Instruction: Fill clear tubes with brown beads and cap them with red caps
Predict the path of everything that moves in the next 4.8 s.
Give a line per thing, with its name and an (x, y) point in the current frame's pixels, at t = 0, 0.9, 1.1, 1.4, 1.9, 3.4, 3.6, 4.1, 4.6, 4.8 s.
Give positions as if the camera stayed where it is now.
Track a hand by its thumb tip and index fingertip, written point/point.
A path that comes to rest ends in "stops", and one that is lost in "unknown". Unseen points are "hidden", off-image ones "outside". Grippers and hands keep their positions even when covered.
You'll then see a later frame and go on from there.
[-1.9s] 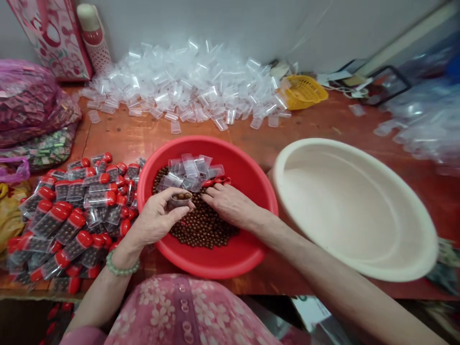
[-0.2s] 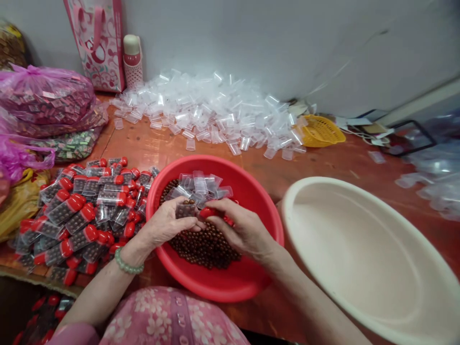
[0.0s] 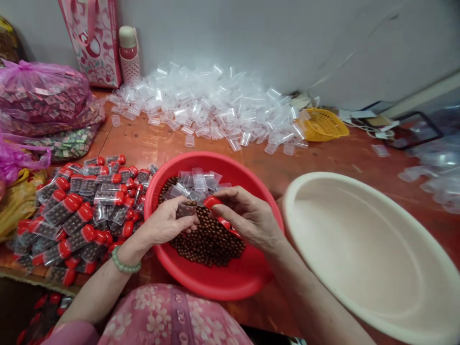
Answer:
clear tube of brown beads: (187, 210) (186, 209) (185, 210) (188, 208) (187, 207) (181, 205) (181, 206) (179, 203) (183, 205) (182, 205)
red cap: (212, 202) (195, 197) (191, 198) (200, 197) (201, 194) (184, 197) stops
left hand: (202, 220)/(198, 214) (203, 225)/(203, 208) (202, 225)/(205, 208) (193, 224)/(200, 210) (186, 218)/(201, 206) (195, 208)/(196, 210) (192, 209)/(197, 207) (191, 204)/(191, 210) (196, 210)/(203, 206) (199, 211)/(205, 204)
right hand: (213, 206)/(212, 201) (201, 198)/(195, 194) (197, 200)/(191, 196) (204, 199)/(198, 195) (204, 195)/(199, 190) (173, 225)/(182, 192) (177, 216)/(180, 189) (173, 218)/(177, 187) (184, 197)/(189, 196) (187, 197)/(193, 196)

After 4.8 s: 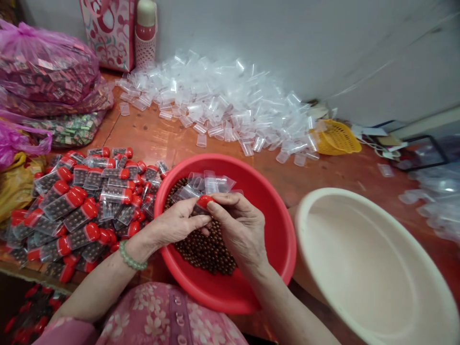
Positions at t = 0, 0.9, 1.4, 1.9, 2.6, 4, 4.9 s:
clear tube of brown beads: (199, 211) (197, 213) (199, 216) (197, 215) (195, 216) (150, 205) (158, 204)
red cap: (205, 201) (201, 203) (203, 208) (200, 208) (198, 207) (155, 189) (159, 187)
left hand: (220, 221)/(224, 212) (215, 223)/(222, 216) (211, 227)/(216, 223) (209, 227)/(213, 224) (228, 233)/(215, 225) (162, 179)/(185, 198) (145, 173)/(175, 186)
right hand: (208, 204)/(214, 203) (205, 207)/(206, 208) (206, 212)/(205, 211) (205, 212)/(203, 212) (191, 223)/(193, 199) (189, 219)/(219, 181) (209, 212)/(216, 210)

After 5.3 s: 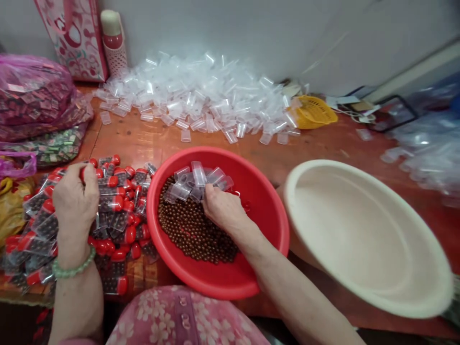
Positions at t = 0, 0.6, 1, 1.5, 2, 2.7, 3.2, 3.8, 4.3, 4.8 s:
clear tube of brown beads: (201, 194) (196, 216) (192, 222) (189, 208) (180, 221) (201, 211) (199, 215) (196, 214) (188, 205) (189, 208)
left hand: (91, 168)/(93, 174) (138, 185)/(134, 173) (179, 201)/(186, 198) (179, 201)/(187, 199) (178, 197)/(187, 194) (211, 219)/(213, 205) (215, 221)/(213, 212) (208, 217)/(203, 207) (206, 210)/(200, 201) (211, 212)/(200, 206)
right hand: (206, 200)/(208, 195) (211, 215)/(204, 215) (200, 225)/(193, 222) (196, 214)/(192, 215) (177, 236)/(167, 228) (201, 223)/(194, 223) (203, 226)/(197, 212) (214, 226)/(211, 214) (232, 219)/(229, 218) (227, 220)/(223, 218)

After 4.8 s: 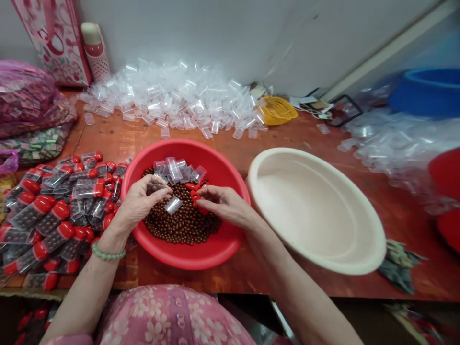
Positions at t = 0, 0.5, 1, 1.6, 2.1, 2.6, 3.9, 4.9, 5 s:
clear tube of brown beads: (157, 189) (166, 197) (170, 203) (170, 206) (166, 202) (166, 202) (165, 201) (165, 209) (165, 208)
red cap: (195, 197) (188, 193) (181, 194) (170, 193) (170, 193) (167, 194) (166, 191) (165, 197) (163, 197)
left hand: (174, 190)/(168, 188) (184, 200)/(178, 194) (187, 209)/(182, 203) (180, 223)/(181, 204) (181, 205)/(181, 201) (176, 197)/(176, 202) (177, 201)/(176, 200) (165, 184)/(175, 200) (163, 187)/(171, 201)
right hand: (195, 201)/(194, 201) (190, 199)/(186, 198) (182, 198)/(174, 191) (174, 194)/(170, 189) (174, 200)/(166, 193) (174, 199)/(163, 196) (164, 211)/(160, 183) (158, 217)/(155, 187) (156, 218)/(152, 187)

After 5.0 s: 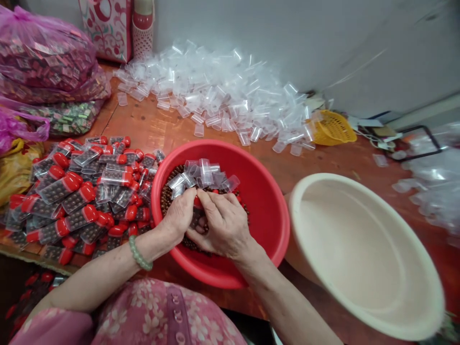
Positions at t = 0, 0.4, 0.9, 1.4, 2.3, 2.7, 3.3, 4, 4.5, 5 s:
clear tube of brown beads: (198, 213) (191, 204) (91, 159) hidden hidden hidden hidden hidden hidden hidden
red cap: (198, 200) (195, 191) hidden hidden hidden hidden hidden hidden hidden hidden
clear tube of brown beads: hidden hidden (194, 211) (195, 196) (195, 225) (198, 213) (197, 191) (204, 196) (206, 195) (204, 202)
left hand: (197, 188)/(205, 206) (191, 176)/(202, 194) (114, 171)/(106, 167) (191, 206)/(194, 204) (189, 240)/(192, 223) (195, 214)/(195, 213) (207, 202)/(206, 197) (214, 207)/(215, 194) (213, 208)/(215, 192) (219, 215)/(217, 206)
right hand: (186, 221)/(194, 188) (193, 218)/(199, 177) (202, 214)/(194, 210) (189, 207)/(190, 195) (184, 222)/(188, 220) (191, 215)/(198, 218) (208, 241)/(200, 244) (227, 187)/(224, 185) (228, 195)/(225, 199) (216, 196)/(207, 198)

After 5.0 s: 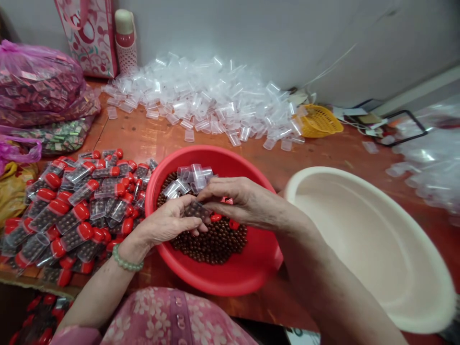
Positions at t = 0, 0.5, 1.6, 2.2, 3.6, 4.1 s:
clear tube of brown beads: (196, 211) (182, 191) (177, 191) (180, 195) (180, 192) (183, 199)
red cap: hidden hidden (214, 193) (198, 200) (198, 182) (186, 188)
left hand: (211, 224)/(209, 213) (196, 196)/(191, 188) (196, 197)/(190, 185) (201, 199)/(196, 194) (196, 203)/(193, 192) (206, 207)/(199, 207)
right hand: (206, 204)/(199, 207) (214, 215)/(213, 215) (222, 192)/(222, 187) (196, 209)/(186, 198) (196, 188)/(198, 179) (190, 191)/(187, 186)

